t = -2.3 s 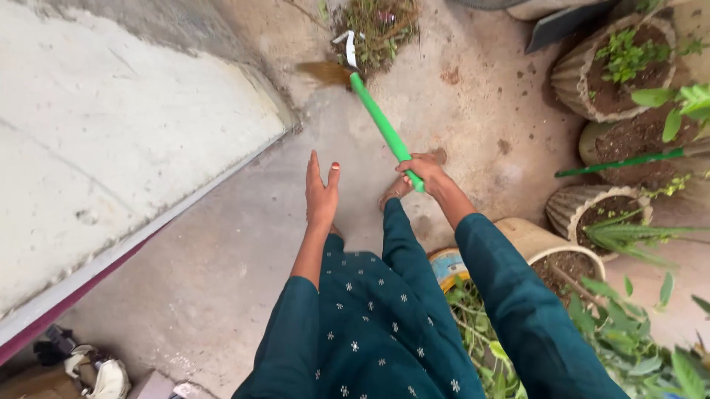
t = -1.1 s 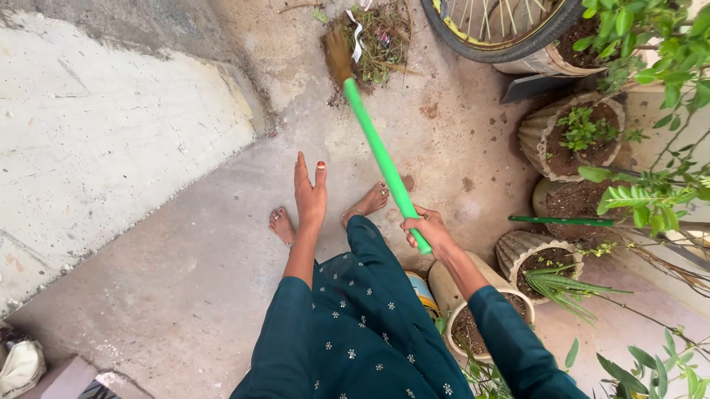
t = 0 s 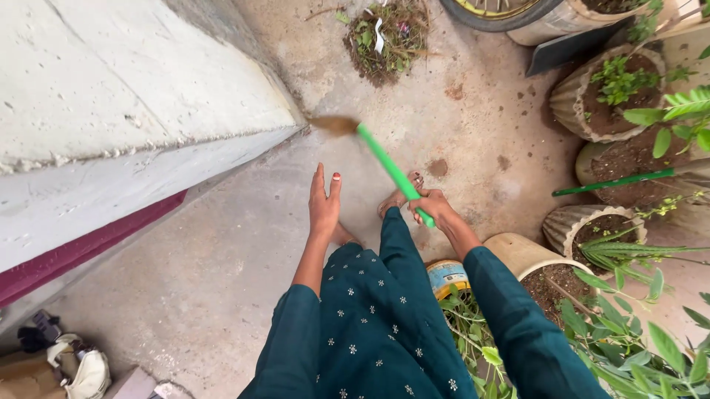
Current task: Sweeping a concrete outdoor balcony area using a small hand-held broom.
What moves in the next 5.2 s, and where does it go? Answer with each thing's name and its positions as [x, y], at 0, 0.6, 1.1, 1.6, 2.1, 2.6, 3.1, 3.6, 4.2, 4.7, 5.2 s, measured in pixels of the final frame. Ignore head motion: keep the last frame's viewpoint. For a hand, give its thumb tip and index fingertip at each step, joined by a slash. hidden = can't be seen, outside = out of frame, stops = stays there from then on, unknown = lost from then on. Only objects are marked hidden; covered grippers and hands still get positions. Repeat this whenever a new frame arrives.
hand broom with green handle: [379, 153] [346, 126] [336, 89] [384, 77] [374, 111] [381, 155] [438, 84] [381, 149] [433, 100] [471, 102] [409, 84]
left hand: [338, 177]/[319, 165] [351, 166]/[332, 155] [345, 157]/[327, 151] [342, 163]/[323, 158] [349, 156]/[331, 147] [355, 161]/[335, 151] [355, 161]/[333, 150] [363, 158]/[339, 148] [376, 151]/[354, 139] [374, 132]/[357, 124] [367, 118]/[351, 111]
right hand: [410, 211]/[406, 204] [388, 187]/[385, 164] [365, 155]/[361, 136] [382, 129]/[385, 133] [398, 176]/[395, 157] [429, 207]/[423, 183] [465, 168]/[468, 136] [420, 206]/[416, 185] [461, 171]/[461, 146] [484, 184]/[488, 159] [407, 134]/[410, 126]

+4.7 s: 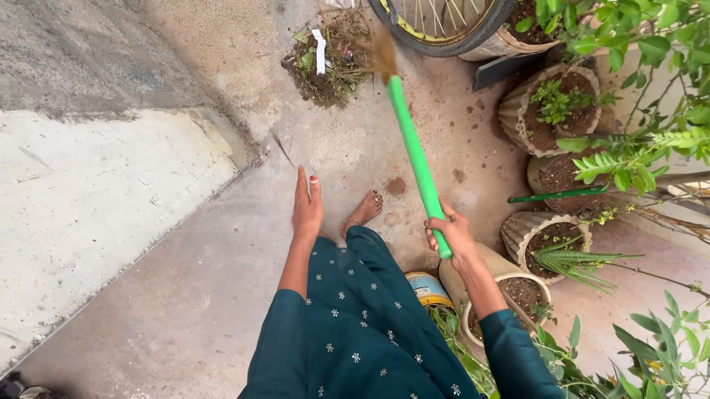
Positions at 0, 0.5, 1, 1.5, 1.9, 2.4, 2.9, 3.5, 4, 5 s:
hand broom with green handle: [410, 140] [351, 119] [274, 71] [341, 147] [273, 98] [277, 69] [323, 117] [331, 100] [333, 94] [351, 38]
pile of leaves, soil and litter: [330, 61] [324, 63] [285, 48] [274, 42] [269, 42] [258, 22] [266, 35] stops
left hand: [316, 178]/[300, 166] [305, 168]/[291, 155] [280, 148]/[266, 137] [273, 148]/[261, 139] [267, 145]/[267, 148] [276, 133]/[268, 127] [283, 146]/[272, 139] [270, 136]/[261, 132] [271, 146]/[260, 141] [324, 172]/[304, 169]
right hand: [428, 223]/[433, 194] [353, 169]/[356, 159] [296, 142]/[304, 109] [321, 197]/[327, 191] [264, 147]/[270, 136] [281, 148]/[297, 115] [303, 170]/[315, 160] [325, 190]/[337, 163] [342, 159]/[348, 144] [381, 121]/[380, 88]

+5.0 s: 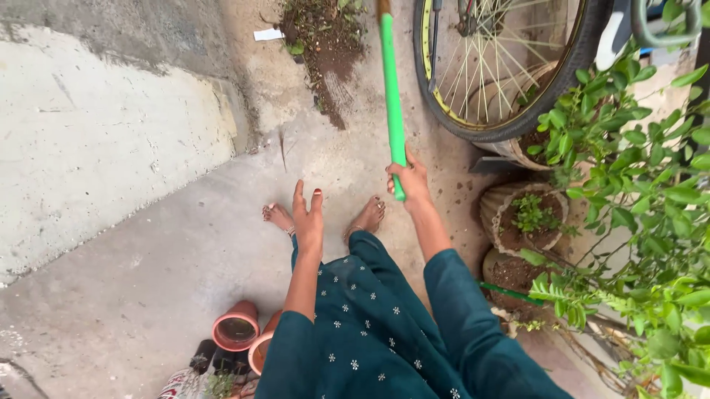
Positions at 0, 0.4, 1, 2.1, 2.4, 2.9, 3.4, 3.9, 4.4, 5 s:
hand broom with green handle: [392, 89] [377, 109] [415, 189] [412, 199] [379, 154] [348, 176] [327, 207] [354, 118] [338, 134] [380, 139]
pile of leaves, soil and litter: [323, 39] [323, 39] [323, 39] [323, 39] [323, 39] [323, 39] [323, 39] [308, 48] stops
left hand: [318, 192]/[300, 180] [326, 194]/[305, 183] [335, 204]/[316, 186] [325, 223]/[311, 206] [320, 225]/[289, 198] [284, 224]/[240, 202] [300, 235]/[270, 222] [329, 238]/[306, 229] [342, 224]/[320, 215] [348, 218]/[332, 209]
right hand: [387, 169]/[397, 139] [391, 186]/[395, 164] [402, 231]/[406, 227] [390, 220]/[393, 219] [377, 226]/[392, 208] [356, 213]/[359, 210] [373, 245]/[376, 245] [396, 193]/[394, 186] [383, 181]/[384, 177] [431, 159]/[435, 157]

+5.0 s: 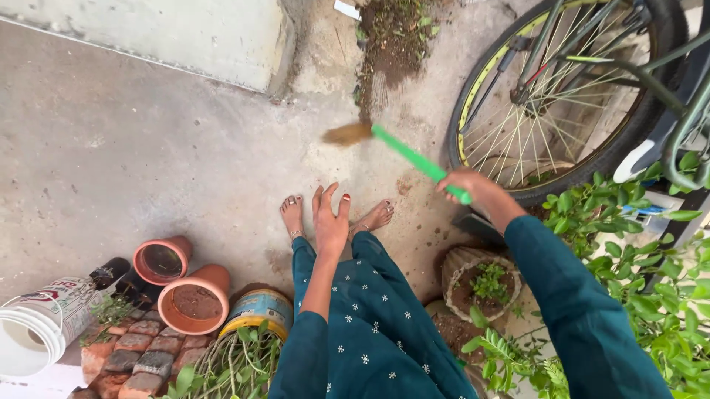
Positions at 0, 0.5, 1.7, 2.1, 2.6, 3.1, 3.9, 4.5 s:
hand broom with green handle: [402, 150] [443, 96] [432, 121] [415, 160] [408, 141] [419, 121] [453, 113] [400, 103]
left hand: [346, 199]/[334, 184] [350, 187]/[334, 173] [353, 179]/[332, 163] [355, 175]/[329, 156] [340, 180]/[315, 163] [338, 181]/[317, 163] [353, 176]/[334, 157] [368, 179]/[351, 160]
right hand: [436, 190]/[439, 190] [455, 183]/[456, 168] [456, 189]/[458, 182] [458, 215]/[457, 200] [438, 217]/[436, 198] [427, 197]/[432, 177] [445, 195]/[454, 175] [395, 180]/[399, 162]

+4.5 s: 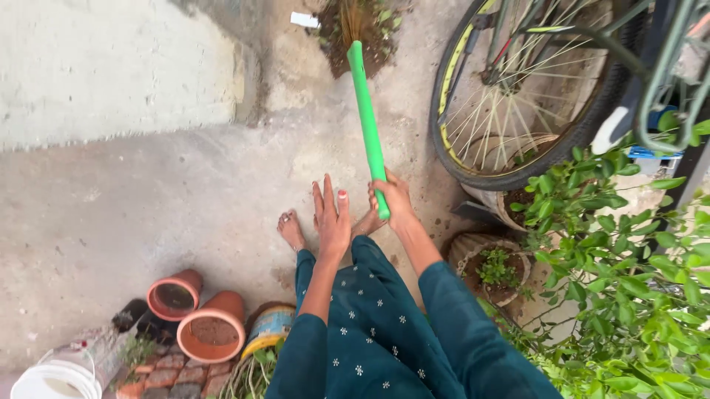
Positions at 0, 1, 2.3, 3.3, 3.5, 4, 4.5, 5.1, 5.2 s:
hand broom with green handle: [365, 109] [417, 69] [387, 82] [391, 49] [375, 26] [330, 77] outside [321, 64] [326, 78]
pile of leaves, soil and litter: [358, 33] [358, 33] [358, 33] [358, 33] [358, 33] [358, 33] outside outside outside
left hand: [343, 193]/[325, 176] [359, 121]/[340, 109] [324, 71]/[308, 61] [317, 67]/[310, 64] [316, 69]/[310, 67] [323, 87]/[299, 87] [328, 41]/[315, 24] [333, 96]/[318, 89] [336, 98]/[320, 90]
right hand: [374, 187]/[377, 166] [391, 155]/[405, 137] [354, 135]/[366, 126] [361, 98]/[377, 93] [353, 104]/[375, 92] [303, 104]/[302, 104] [309, 41]/[316, 37] [353, 143]/[358, 128] [370, 144]/[367, 128]

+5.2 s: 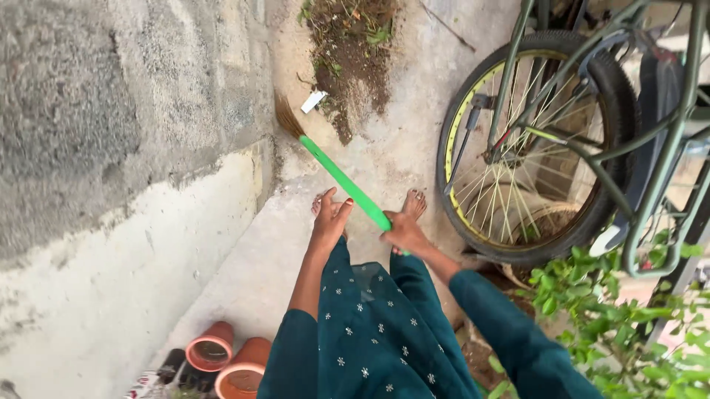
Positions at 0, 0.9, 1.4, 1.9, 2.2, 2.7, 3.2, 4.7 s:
hand broom with green handle: [339, 177] [399, 187] [409, 170] [405, 150] [399, 185] [367, 201] [358, 172] [394, 102]
left hand: [350, 204]/[334, 190] [392, 211]/[373, 200] [391, 243]/[370, 231] [372, 246]/[339, 235] [362, 251]/[329, 239] [352, 257]/[326, 245] [346, 255]/[322, 244] [364, 237]/[338, 228]
right hand: [384, 238]/[380, 217] [462, 234]/[456, 217] [469, 231]/[460, 209] [441, 220]/[437, 196] [449, 225]/[444, 208] [423, 248]/[416, 230] [391, 239]/[390, 234] [411, 189]/[412, 183]

